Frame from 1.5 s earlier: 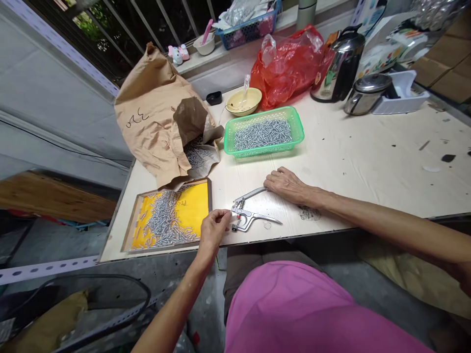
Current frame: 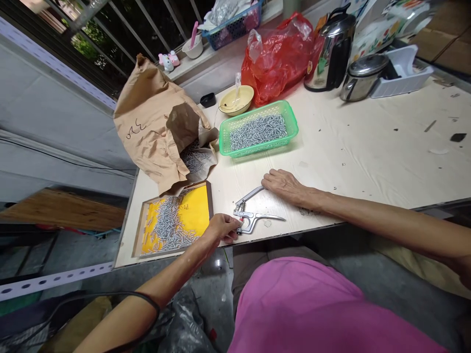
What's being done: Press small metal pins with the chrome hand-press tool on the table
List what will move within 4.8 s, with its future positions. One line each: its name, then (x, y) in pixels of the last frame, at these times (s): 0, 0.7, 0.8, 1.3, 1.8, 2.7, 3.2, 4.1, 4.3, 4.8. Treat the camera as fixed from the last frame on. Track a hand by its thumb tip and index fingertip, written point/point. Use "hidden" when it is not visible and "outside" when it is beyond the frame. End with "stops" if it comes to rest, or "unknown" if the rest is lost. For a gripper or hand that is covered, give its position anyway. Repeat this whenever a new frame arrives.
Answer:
chrome hand-press tool: (251, 214) (252, 219) (252, 219) (254, 215) (262, 207) (246, 214) (252, 218) (273, 191) (277, 193) (260, 214)
left hand: (245, 223)/(240, 227) (246, 228)/(240, 231) (246, 228)/(240, 232) (251, 219)/(248, 207) (263, 213)/(262, 202) (270, 224)/(272, 225) (239, 220)/(243, 211) (225, 226)/(233, 223) (222, 194)/(226, 196) (197, 163)/(200, 160)
right hand: (269, 183)/(268, 188) (273, 227)/(262, 192) (274, 226)/(262, 193) (272, 217)/(261, 199) (269, 211)/(268, 201) (264, 187)/(266, 188) (266, 188)/(267, 191) (307, 179)/(301, 180) (313, 182)/(306, 183) (294, 193)/(290, 194)

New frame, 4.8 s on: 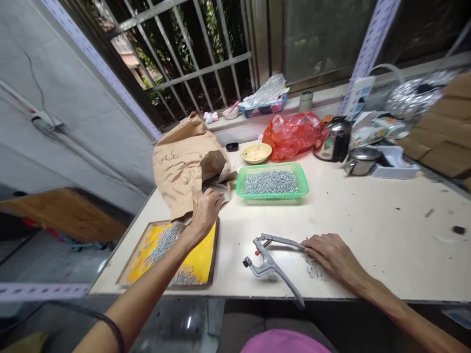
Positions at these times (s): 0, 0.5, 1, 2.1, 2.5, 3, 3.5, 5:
chrome hand-press tool: (270, 262) (263, 266) (261, 259) (263, 256) (264, 256) (263, 255) (272, 253) (260, 262)
right hand: (308, 247)/(303, 248) (284, 239)/(284, 240) (278, 226)/(281, 232) (288, 226)/(286, 232) (279, 248)/(281, 233) (282, 264)/(279, 238) (283, 262)/(277, 243) (278, 244)/(266, 237)

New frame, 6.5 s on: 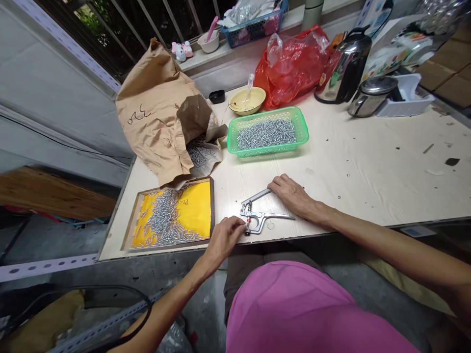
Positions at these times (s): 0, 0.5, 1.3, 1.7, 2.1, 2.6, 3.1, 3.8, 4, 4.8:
chrome hand-press tool: (260, 214) (257, 215) (257, 214) (257, 214) (256, 214) (258, 214) (259, 219) (259, 220) (267, 222) (266, 212)
left hand: (245, 226)/(246, 228) (234, 223)/(236, 224) (249, 223)/(247, 225) (246, 221)/(244, 224) (249, 221)/(245, 225) (250, 223)/(245, 228) (252, 230)/(246, 233) (252, 223)/(249, 220) (265, 229)/(270, 208) (267, 220)/(265, 201)
right hand: (276, 190)/(271, 191) (277, 190)/(271, 192) (278, 189)/(272, 191) (275, 186)/(272, 189) (276, 186)/(271, 189) (275, 186)/(272, 189) (276, 192)/(273, 194) (274, 225)/(270, 205) (274, 228)/(270, 205) (274, 215)/(271, 204)

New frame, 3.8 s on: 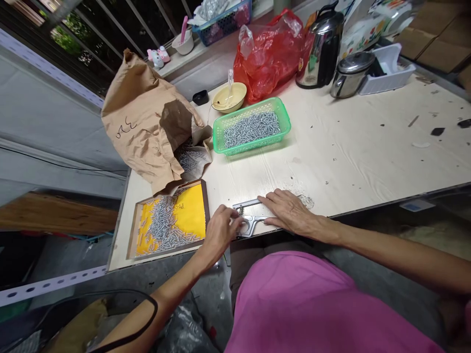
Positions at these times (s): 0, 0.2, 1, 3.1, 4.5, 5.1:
chrome hand-press tool: (251, 217) (258, 217) (257, 207) hidden (258, 199) (257, 210)
left hand: (244, 220)/(242, 218) (257, 224)/(260, 203) (259, 215)/(255, 197) (232, 239)/(237, 241) (191, 163)/(194, 163) (246, 196)/(246, 195)
right hand: (266, 220)/(259, 201) (266, 222)/(259, 201) (265, 210)/(261, 200) unknown

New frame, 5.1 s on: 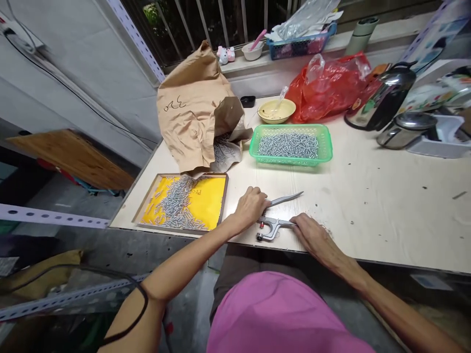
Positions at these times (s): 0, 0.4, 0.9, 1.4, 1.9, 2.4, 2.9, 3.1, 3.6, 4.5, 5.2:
chrome hand-press tool: (275, 221) (273, 221) (272, 228) (272, 227) (269, 220) (269, 217) (270, 217) (270, 217) (271, 218) (274, 216) (282, 213)
left hand: (270, 203)/(268, 202) (284, 203)/(281, 200) (239, 198)/(241, 198) (190, 207)/(190, 211) (235, 214)/(232, 214) (263, 223)/(258, 226) (263, 224)/(258, 231) (263, 226)/(258, 232) (262, 229)/(258, 235) (274, 225)/(273, 208) (281, 216)/(279, 212)
right hand: (294, 227)/(290, 227) (292, 229)/(288, 227) (292, 235)/(289, 232) (289, 234)/(288, 231) (294, 223)/(291, 225) (294, 220)/(291, 224) (295, 219)/(291, 222) (296, 220)/(291, 223) (287, 228)/(284, 209) (285, 223)/(284, 207) (287, 215)/(288, 215)

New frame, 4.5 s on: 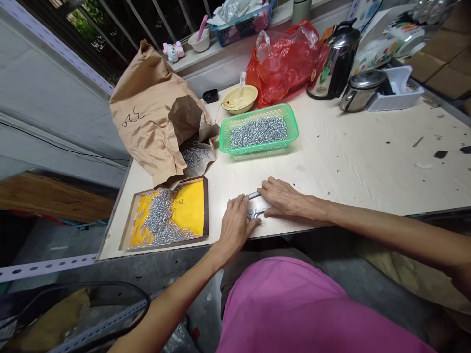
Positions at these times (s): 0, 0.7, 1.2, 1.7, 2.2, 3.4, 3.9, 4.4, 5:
chrome hand-press tool: (255, 209) (262, 203) (247, 210) (251, 207) (241, 220) (247, 212) (248, 212) (247, 209) (248, 208)
left hand: (255, 218)/(251, 201) (261, 207)/(259, 204) (277, 226)/(275, 210) (283, 248)/(279, 230) (236, 235)/(236, 224) (237, 217)/(233, 224) stops
right hand: (267, 213)/(263, 197) (267, 204)/(268, 204) (263, 187)/(265, 187) (238, 226)/(242, 229) (217, 187)/(212, 184) (262, 215)/(265, 217) (263, 214)/(265, 217) (262, 210)/(264, 213) (265, 209)/(263, 213)

